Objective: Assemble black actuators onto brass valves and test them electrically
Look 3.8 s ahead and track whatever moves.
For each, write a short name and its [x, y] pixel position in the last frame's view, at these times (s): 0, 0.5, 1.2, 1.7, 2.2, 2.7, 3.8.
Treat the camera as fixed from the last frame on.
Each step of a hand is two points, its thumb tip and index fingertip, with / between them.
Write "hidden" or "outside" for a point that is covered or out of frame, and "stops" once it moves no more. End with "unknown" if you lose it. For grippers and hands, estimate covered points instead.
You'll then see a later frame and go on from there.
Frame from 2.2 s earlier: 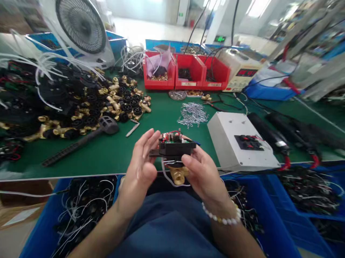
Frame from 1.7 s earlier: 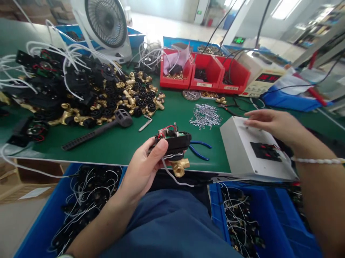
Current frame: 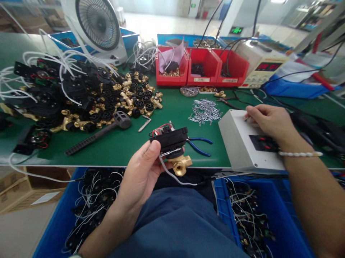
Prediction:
black actuator assembled on brass valve: [171, 145] [171, 146] [169, 145] [168, 144] [165, 146] [163, 148] [161, 146]
right hand: [246, 109]/[244, 117] [247, 110]/[245, 118] [246, 110]/[244, 118] [245, 110]/[244, 118] [248, 102]/[248, 122] [243, 107]/[245, 119] [244, 116]/[243, 117]

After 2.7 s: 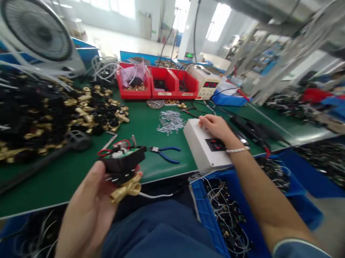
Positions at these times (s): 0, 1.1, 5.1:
right hand: [196, 117]/[199, 126] [199, 123]/[199, 124] [180, 210]/[172, 197]

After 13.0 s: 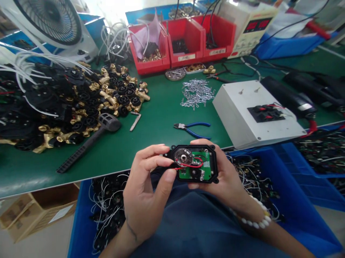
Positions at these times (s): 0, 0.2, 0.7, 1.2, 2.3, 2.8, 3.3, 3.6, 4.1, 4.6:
open black actuator with white cable: [191, 164] [192, 164] [190, 167] [186, 177] [144, 146] [151, 135] [154, 136] stops
test lead with black connector: hidden hidden hidden hidden hidden hidden hidden [248, 154] [223, 163] [264, 144]
left hand: [171, 168]/[172, 164] [171, 169]/[175, 169] [174, 172]/[182, 173] [182, 179]/[187, 162] [118, 163]/[128, 132] [153, 138]/[139, 124] [197, 164]/[203, 167] [199, 167]/[205, 156] [200, 166]/[204, 163] [200, 170]/[206, 168]
right hand: [182, 186]/[189, 144] [182, 186]/[189, 146] [180, 188]/[186, 147] [178, 193]/[178, 154] [176, 203]/[162, 176] [247, 204]/[235, 201] [214, 169]/[208, 164] [247, 145]/[253, 146] [213, 163]/[215, 165] [290, 137]/[269, 144]

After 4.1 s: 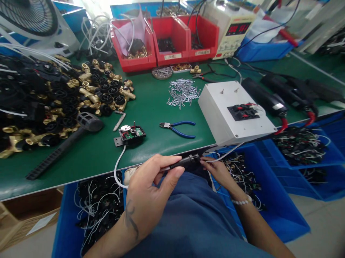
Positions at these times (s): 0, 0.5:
test lead with black connector: [207, 160] [237, 140]
right hand: [198, 160]/[200, 162] [258, 133]/[242, 140]

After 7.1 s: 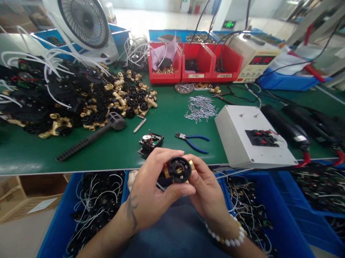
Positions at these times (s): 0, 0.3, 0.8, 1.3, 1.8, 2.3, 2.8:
brass valve with round black mount: [180, 170] [183, 173] [180, 169] [170, 161] [171, 163] [162, 157] [164, 158]
blue-handled cutting pliers: [192, 141] [192, 141] [192, 141] [192, 141] [189, 142] [220, 154] [226, 188]
left hand: [197, 189]/[185, 155] [197, 188]/[190, 154] [194, 185]/[187, 153] [176, 156]/[172, 156] [184, 170]/[183, 163] [174, 160]/[174, 152] [179, 161]/[171, 146]
right hand: [189, 168]/[183, 159] [190, 170]/[187, 157] [192, 170]/[186, 160] [189, 153]/[190, 145] [202, 145]/[195, 155] [243, 156]/[212, 155] [211, 178]/[195, 165]

